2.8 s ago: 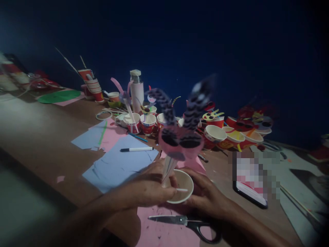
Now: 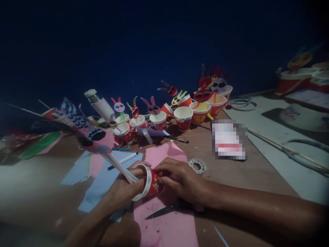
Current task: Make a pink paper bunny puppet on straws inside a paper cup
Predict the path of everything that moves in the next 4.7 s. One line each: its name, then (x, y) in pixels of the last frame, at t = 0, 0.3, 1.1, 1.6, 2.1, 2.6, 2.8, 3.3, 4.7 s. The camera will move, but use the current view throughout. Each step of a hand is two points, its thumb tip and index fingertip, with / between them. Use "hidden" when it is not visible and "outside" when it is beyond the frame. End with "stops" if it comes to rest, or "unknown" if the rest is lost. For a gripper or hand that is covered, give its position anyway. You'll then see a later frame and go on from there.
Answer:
pink paper bunny puppet on straws: (97, 141) (98, 139) (161, 139) (166, 136) (169, 129) (167, 129) (168, 128) (166, 124) (154, 126)
red paper cup with white inside: (149, 183) (149, 183) (151, 188) (156, 190) (160, 187) (159, 188) (159, 188) (155, 188) (154, 186)
left hand: (150, 180)/(157, 179) (150, 180)/(157, 178) (151, 190)/(157, 190) (146, 193)/(149, 189) (149, 189)/(154, 177) (151, 186)/(155, 181) (152, 188)/(156, 180) (152, 183)/(155, 179) (154, 181)/(157, 188)
right hand: (161, 180)/(153, 176) (159, 184)/(152, 173) (157, 196)/(146, 175) (160, 206)/(152, 186) (162, 198)/(153, 186) (159, 197)/(151, 184) (159, 197)/(150, 183) (154, 200)/(147, 189) (170, 178)/(166, 182)

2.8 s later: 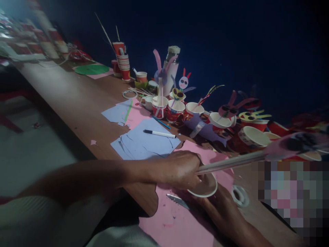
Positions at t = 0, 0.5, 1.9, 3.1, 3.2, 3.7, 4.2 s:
pink paper bunny puppet on straws: (284, 148) (266, 138) (234, 127) (241, 134) (241, 134) (236, 131) (231, 121)
left hand: (201, 182)/(201, 176) (198, 177)/(198, 173) (202, 176)/(201, 185) (204, 180)/(201, 187) (204, 180)/(202, 188) (202, 179)/(204, 189) (207, 178)/(206, 188)
right hand: (197, 192)/(191, 174) (196, 193)/(190, 178) (219, 186)/(208, 184) (206, 192)/(206, 182) (206, 189)/(207, 181) (220, 189)/(208, 183) (213, 188)/(211, 183)

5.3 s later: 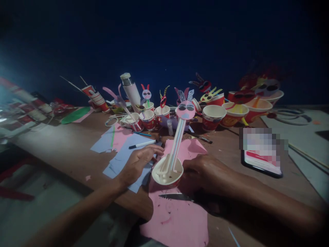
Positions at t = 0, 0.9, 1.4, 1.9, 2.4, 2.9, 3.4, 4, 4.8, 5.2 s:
pink paper bunny puppet on straws: (185, 113) (187, 112) (180, 111) (178, 108) (186, 110) (187, 110) (191, 111) (190, 111) (182, 113) (180, 115)
left hand: (155, 150)/(165, 156) (154, 174)/(150, 173) (157, 171)/(163, 173) (148, 168)/(159, 165) (158, 162)/(159, 169) (154, 160)/(160, 164) (157, 155)/(165, 157) (152, 171)/(164, 175) (157, 170)/(165, 160) (155, 170)/(163, 169)
right hand: (188, 172)/(188, 177) (191, 171)/(191, 175) (175, 182)/(171, 173) (182, 173)/(176, 167) (187, 175)/(179, 171) (184, 172)/(177, 167) (173, 182)/(172, 166) (177, 181)/(177, 169) (178, 178)/(181, 171) (177, 180)/(180, 169)

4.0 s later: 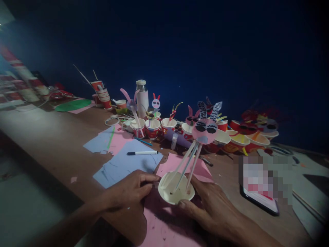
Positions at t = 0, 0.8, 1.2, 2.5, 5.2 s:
pink paper bunny puppet on straws: (205, 132) (195, 131) (192, 133) (180, 148) (205, 193)
red paper cup with white inside: (176, 190) (177, 190) (177, 187) (181, 196) (184, 177)
left hand: (156, 187)/(168, 194) (160, 186)/(169, 176) (157, 186)/(166, 186) (158, 189)/(165, 197) (171, 179)/(164, 181)
right hand: (182, 203)/(181, 189) (182, 200)/(185, 192) (182, 203)/(184, 190) (195, 207)/(198, 214) (189, 190)/(184, 180)

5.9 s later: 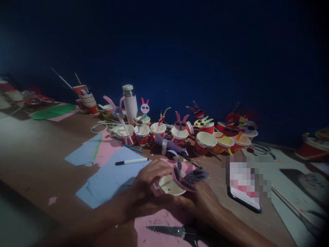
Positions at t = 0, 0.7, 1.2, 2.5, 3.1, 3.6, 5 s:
pink paper bunny puppet on straws: (182, 180) (181, 176) (180, 168) (184, 171) (181, 162) (188, 149) (193, 133)
red paper cup with white inside: (172, 187) (176, 187) (177, 189) (175, 192) (174, 188) (170, 182) (179, 171)
left hand: (178, 198)/(178, 175) (174, 182)/(172, 184) (172, 177)/(176, 178) (173, 179)/(174, 186) (171, 177)/(173, 179) (151, 177)/(155, 173) (173, 169)/(169, 169)
right hand: (174, 196)/(171, 180) (175, 198)/(173, 186) (180, 196)/(180, 194) (187, 202)/(187, 201) (182, 190)/(184, 197) (183, 186)/(182, 191) (191, 176)/(190, 182)

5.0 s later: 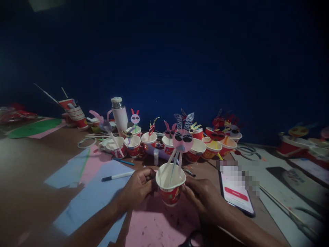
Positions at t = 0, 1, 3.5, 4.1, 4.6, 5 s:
pink paper bunny puppet on straws: (182, 142) (199, 172) (182, 182) (178, 178) (188, 176) (188, 176)
red paper cup with white inside: (171, 184) (170, 195) (173, 197) (173, 196) (178, 200) (177, 198)
left hand: (164, 183)/(160, 182) (156, 191)/(153, 192) (168, 194)/(164, 201) (167, 195)/(162, 201) (169, 198)/(163, 205) (169, 196)/(161, 203)
right hand: (184, 188)/(183, 195) (183, 198)/(179, 204) unknown

